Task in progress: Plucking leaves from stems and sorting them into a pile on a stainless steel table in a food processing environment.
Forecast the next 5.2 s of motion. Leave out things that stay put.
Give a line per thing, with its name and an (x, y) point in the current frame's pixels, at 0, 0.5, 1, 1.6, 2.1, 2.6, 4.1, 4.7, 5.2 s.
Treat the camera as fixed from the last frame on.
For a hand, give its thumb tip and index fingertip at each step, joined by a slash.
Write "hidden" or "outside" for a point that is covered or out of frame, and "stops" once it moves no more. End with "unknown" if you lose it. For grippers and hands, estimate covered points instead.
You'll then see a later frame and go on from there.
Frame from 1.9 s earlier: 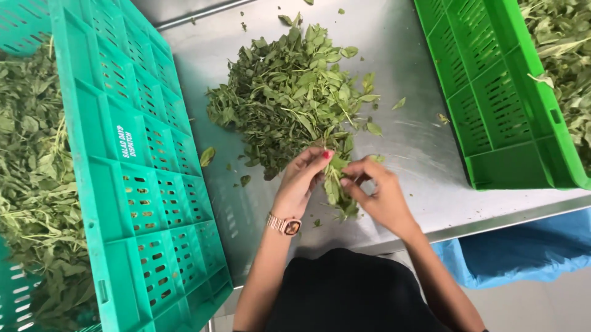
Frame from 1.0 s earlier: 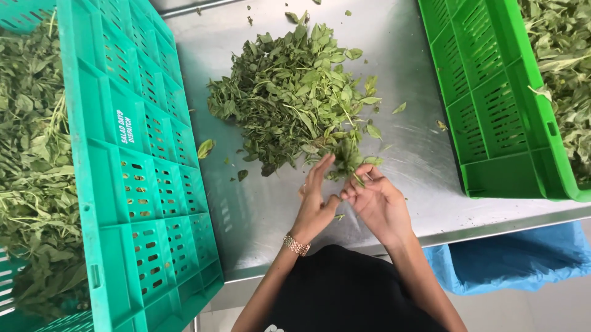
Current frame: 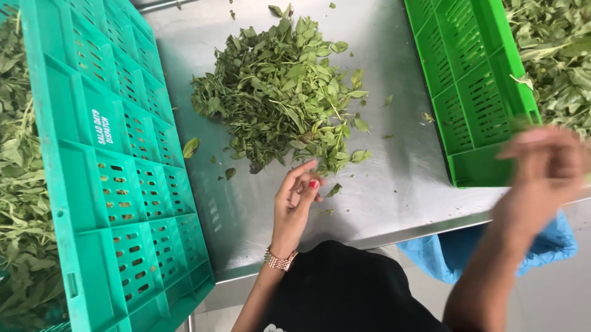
long-stemmed basil sprig: (332, 157) (338, 158) (325, 163) (332, 185) (329, 190) (348, 204) (341, 237) (338, 227) (328, 225)
left hand: (317, 184)/(315, 161) (304, 202)/(306, 190) (321, 192)/(324, 176) (323, 197)/(323, 185) (328, 209)/(333, 197) (340, 204)/(337, 193) (338, 222)/(344, 222) (328, 213)/(340, 212) (318, 212)/(337, 215)
right hand: (529, 132)/(533, 136) (350, 141)/(358, 131) (341, 175)/(345, 170) (382, 182)/(373, 174) (355, 181)/(347, 174) (362, 187)/(353, 183) (369, 205)/(367, 209) (373, 186)/(345, 176) (353, 187)/(355, 187)

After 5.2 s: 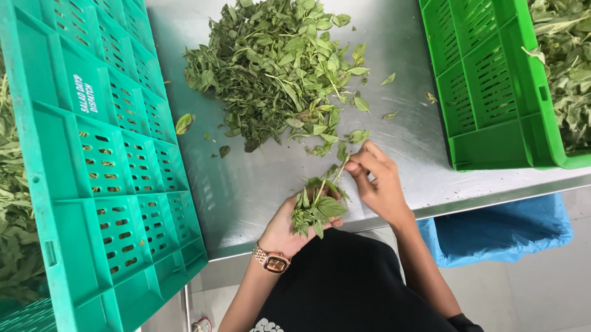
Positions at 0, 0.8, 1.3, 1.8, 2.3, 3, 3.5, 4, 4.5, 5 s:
long-stemmed basil sprig: (319, 201) (326, 209) (328, 200) (332, 208) (320, 190) (325, 201) (328, 203) (335, 207) (327, 202) (315, 213)
handful of basil leaves: hidden hidden (359, 190) (358, 203) (376, 196) (348, 208) (346, 209) (398, 151) (376, 174) (361, 198)
left hand: (311, 190)/(330, 194) (322, 199)/(336, 200) (324, 195)/(324, 191) (330, 203)/(327, 203) (309, 184)/(309, 176) (322, 190)/(320, 187) (319, 193)/(320, 186) (326, 193)/(324, 187) (322, 188)/(320, 186) (343, 211)/(347, 194)
right hand: (347, 165)/(349, 165) (346, 195)/(337, 186) (359, 175)/(347, 171) (344, 197)/(344, 192) (383, 181)/(379, 195) (333, 209)/(329, 198) (331, 205)/(333, 196) (409, 132)/(409, 151) (386, 151)/(379, 165) (363, 171)/(355, 181)

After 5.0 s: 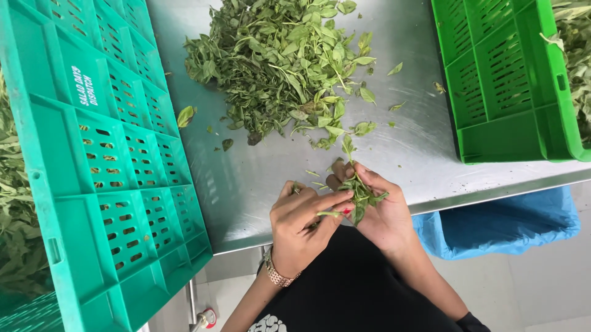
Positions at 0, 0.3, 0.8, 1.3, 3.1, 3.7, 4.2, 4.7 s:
long-stemmed basil sprig: (314, 210) (317, 210) (324, 202) (302, 197) (292, 220) (304, 225) (308, 193) (285, 203)
handful of basil leaves: (361, 195) (360, 194) (353, 188) (405, 164) hidden hidden hidden hidden
left hand: (343, 208)/(347, 191) (346, 205)/(349, 187) (346, 201)/(342, 192) (322, 197)/(324, 191) (304, 187)/(311, 194) (308, 187)/(324, 190) (285, 177)/(301, 169) (268, 176)/(271, 181)
right hand: (363, 166)/(354, 176) (359, 166)/(353, 175) (361, 164)/(352, 165) (419, 140)/(409, 152) (563, 96)/(570, 92) (361, 191)/(352, 184) (410, 194)/(410, 178) (317, 218)/(311, 208)

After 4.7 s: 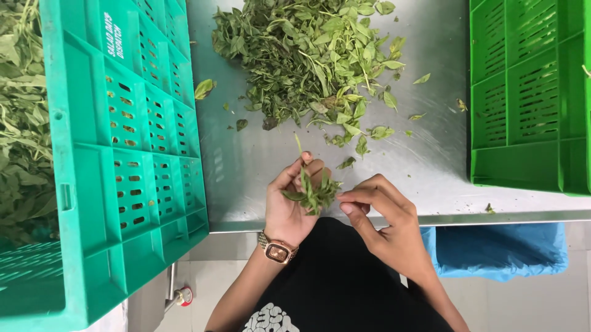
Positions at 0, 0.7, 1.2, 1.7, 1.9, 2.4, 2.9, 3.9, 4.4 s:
long-stemmed basil sprig: (312, 189) (310, 204) (303, 202) (303, 203) (301, 203) (303, 201) (318, 191) (330, 194) (324, 190)
left hand: (299, 159)/(303, 165) (299, 167)/(306, 180) (291, 165)/(291, 177) (294, 163)/(295, 180) (293, 163)/(296, 178) (294, 162)/(298, 178) (306, 156)/(312, 169) (319, 151)/(317, 169) (311, 153)/(309, 165)
right hand: (344, 210)/(342, 198) (336, 222)/(334, 200) (328, 219)/(326, 200) (324, 218)/(322, 202) (321, 223)/(319, 204) (318, 226)/(315, 204) (333, 215)/(336, 203) (419, 200)/(426, 188) (343, 213)/(351, 192)

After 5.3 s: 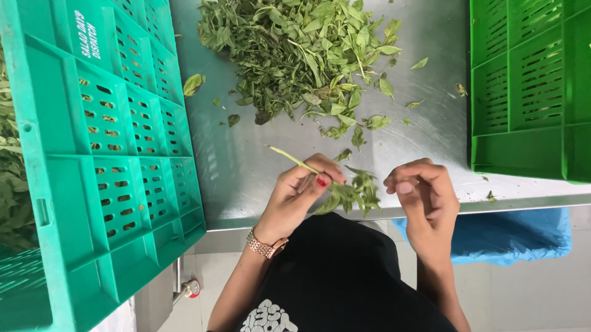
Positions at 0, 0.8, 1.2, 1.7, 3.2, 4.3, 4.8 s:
long-stemmed basil sprig: (344, 191) (350, 205) (347, 201) (319, 160) (353, 182) (346, 168) (333, 178)
left hand: (327, 179)/(337, 178) (338, 189)/(347, 193) (336, 188)/(348, 190) (302, 157)/(316, 156) (336, 176)/(343, 177) (342, 168)/(337, 170) (328, 168)/(331, 163)
right hand: (399, 186)/(403, 177) (394, 210)/(377, 190) (379, 209)/(380, 195) (508, 234)/(506, 227) (385, 189)/(389, 175) (347, 182)/(349, 163) (342, 183)/(337, 173)

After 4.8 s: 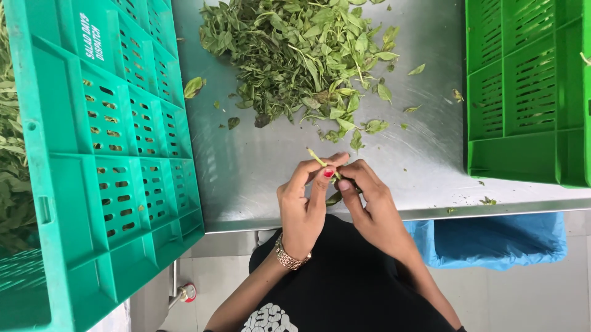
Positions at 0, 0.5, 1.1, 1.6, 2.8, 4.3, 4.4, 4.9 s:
long-stemmed basil sprig: (334, 180) (346, 175) (302, 171) (330, 180) (331, 144) hidden hidden hidden
light green basil sprig: hidden hidden hidden (342, 134) (342, 134) (356, 119) (360, 120) (391, 123)
left hand: (329, 169)/(333, 165) (337, 182)/(337, 169) (304, 167)/(301, 164) (324, 169)/(334, 169) (326, 168)/(333, 165) (342, 122)/(341, 116) (345, 115)/(340, 102) (359, 136)/(361, 125)
right hand: (342, 185)/(338, 175) (350, 204)/(342, 186) (385, 184)/(385, 204) (338, 196)/(325, 190) (386, 198)/(391, 214) (489, 231)/(505, 225) (472, 222)/(481, 214) (413, 173)/(408, 167)

